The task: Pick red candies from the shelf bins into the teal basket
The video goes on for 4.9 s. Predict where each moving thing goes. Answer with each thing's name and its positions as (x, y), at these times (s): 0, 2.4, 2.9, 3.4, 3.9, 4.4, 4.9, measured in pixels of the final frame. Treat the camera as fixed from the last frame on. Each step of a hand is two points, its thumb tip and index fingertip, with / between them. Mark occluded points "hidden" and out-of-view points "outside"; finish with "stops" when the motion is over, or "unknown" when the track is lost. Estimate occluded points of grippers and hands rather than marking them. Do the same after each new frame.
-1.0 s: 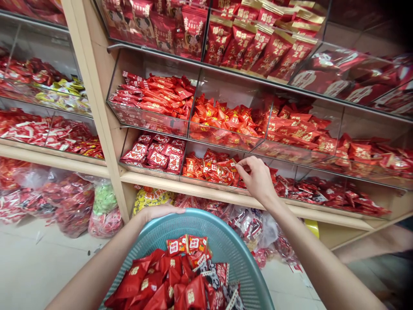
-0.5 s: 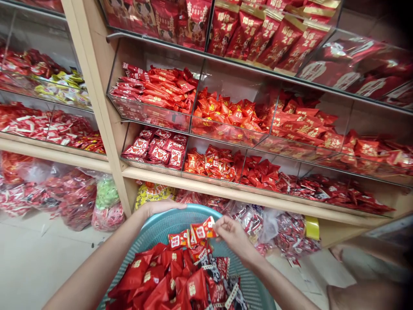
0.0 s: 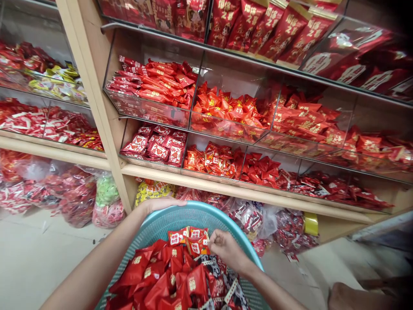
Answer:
red-orange candy packet: hidden (197, 198) (196, 198) (197, 199) (204, 203) (198, 201) (179, 233)
left hand: (185, 203)/(185, 213) (186, 202)/(189, 201) (191, 207)/(183, 209) (190, 197)/(190, 199) (191, 197)/(199, 191) (199, 199)/(198, 197) (178, 228)/(185, 230)
right hand: (211, 246)/(213, 247) (210, 193)/(210, 197) (208, 198)/(208, 201) (215, 199)/(210, 202) (212, 205)/(210, 198) (204, 208)/(207, 199) (207, 207)/(209, 201)

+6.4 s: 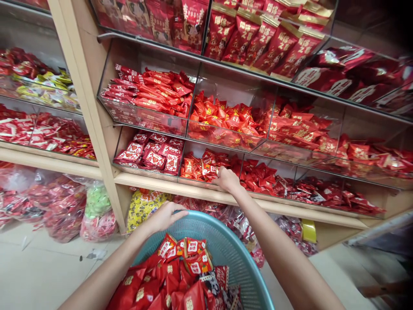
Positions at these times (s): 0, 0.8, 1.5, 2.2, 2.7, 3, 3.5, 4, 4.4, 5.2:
red-orange candy packet: hidden (219, 175) (190, 212) (192, 203) (193, 231) (188, 246) (186, 241) stops
left hand: (188, 212)/(190, 216) (188, 213)/(189, 215) (188, 211)/(192, 196) (193, 202)/(193, 200) (184, 195)/(184, 194) (185, 203)/(186, 200) (186, 206)/(187, 203) (188, 208)/(185, 215) stops
right hand: (214, 181)/(218, 175) (218, 171)/(222, 176) (190, 201)/(197, 207) (191, 212)/(194, 211) (200, 230)/(203, 238) (192, 238)/(200, 245) (194, 234)/(200, 244) (209, 197)/(210, 205) (210, 177)/(210, 170) (220, 164)/(221, 166)

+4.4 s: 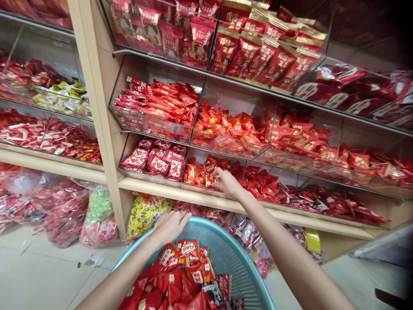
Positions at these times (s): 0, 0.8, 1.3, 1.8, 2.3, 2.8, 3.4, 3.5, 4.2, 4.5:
teal plastic basket: (190, 281) (191, 280) (192, 286) (191, 292) (191, 295) (191, 294) (192, 288) (192, 288) (191, 284) (192, 284)
red-orange candy packet: hidden (219, 174) (214, 206) (207, 257) (188, 266) (179, 270) stops
right hand: (213, 183)/(213, 176) (223, 170)/(224, 173) (225, 205)/(227, 208) (218, 255)/(224, 262) (198, 268)/(206, 271) (187, 268)/(196, 271) (214, 203)/(214, 209) (215, 188)/(215, 190) (212, 182)/(212, 185) (221, 174)/(219, 178)

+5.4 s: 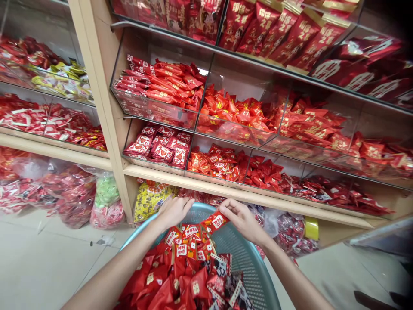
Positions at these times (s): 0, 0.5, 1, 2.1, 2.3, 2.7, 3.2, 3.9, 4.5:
red-orange candy packet: (216, 222) hidden hidden (218, 244) stops
red-orange candy packet: hidden hidden hidden hidden hidden hidden (238, 172) (193, 227) (184, 231)
left hand: (194, 200)/(189, 207) (194, 200)/(189, 207) (195, 200)/(189, 207) (194, 199)/(189, 208) (194, 200)/(189, 208) (193, 201)/(188, 208) (194, 200)/(188, 208) (191, 191)/(193, 205) (182, 183)/(189, 199)
right hand: (222, 208)/(220, 213) (205, 227)/(210, 230) (207, 240)/(211, 238) (226, 170)/(227, 171) (224, 171)/(225, 170) (228, 164)/(226, 171) (242, 169)/(241, 173) (192, 211)/(192, 216) (177, 221)/(178, 225)

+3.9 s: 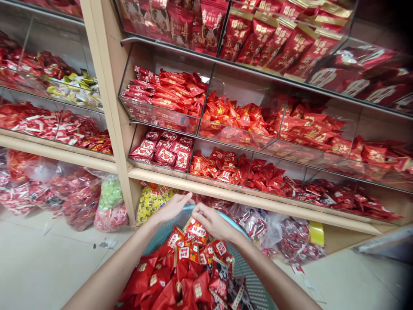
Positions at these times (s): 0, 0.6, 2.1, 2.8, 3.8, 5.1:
red-orange candy packet: (196, 229) (187, 234) (188, 242) stops
red-orange candy packet: hidden hidden (221, 164) (220, 209) (205, 233) (208, 235)
left hand: (193, 194)/(195, 208) (185, 186)/(191, 201) stops
right hand: (195, 213)/(195, 219) (180, 224)/(181, 227) (225, 161)/(224, 164) (221, 196)/(220, 200) (199, 220)/(198, 222) (243, 177)/(242, 179)

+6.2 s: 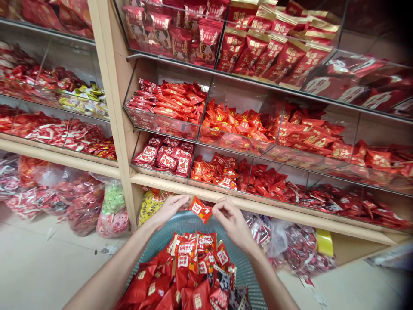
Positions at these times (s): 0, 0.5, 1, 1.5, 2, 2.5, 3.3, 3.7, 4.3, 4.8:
red-orange candy packet: (201, 209) (200, 216) (203, 213) (203, 211) (202, 230) (202, 230) (204, 218) (207, 216) (210, 216) (191, 236)
left hand: (191, 197)/(197, 200) (196, 203)/(195, 207) (196, 200)/(197, 204) (196, 199)/(198, 202) (200, 207)/(203, 210) (209, 221)/(207, 221) (201, 206)/(199, 208) (201, 205)/(199, 207) (202, 205)/(200, 208) (191, 199)/(191, 202)
right hand: (214, 208)/(214, 215) (214, 215)/(213, 223) (217, 214)/(216, 219) (226, 207)/(213, 217) (206, 225)/(205, 227) (203, 229)/(204, 231) (216, 217)/(214, 229) (221, 214)/(218, 219) (224, 213)/(222, 217) (200, 227)/(202, 237)

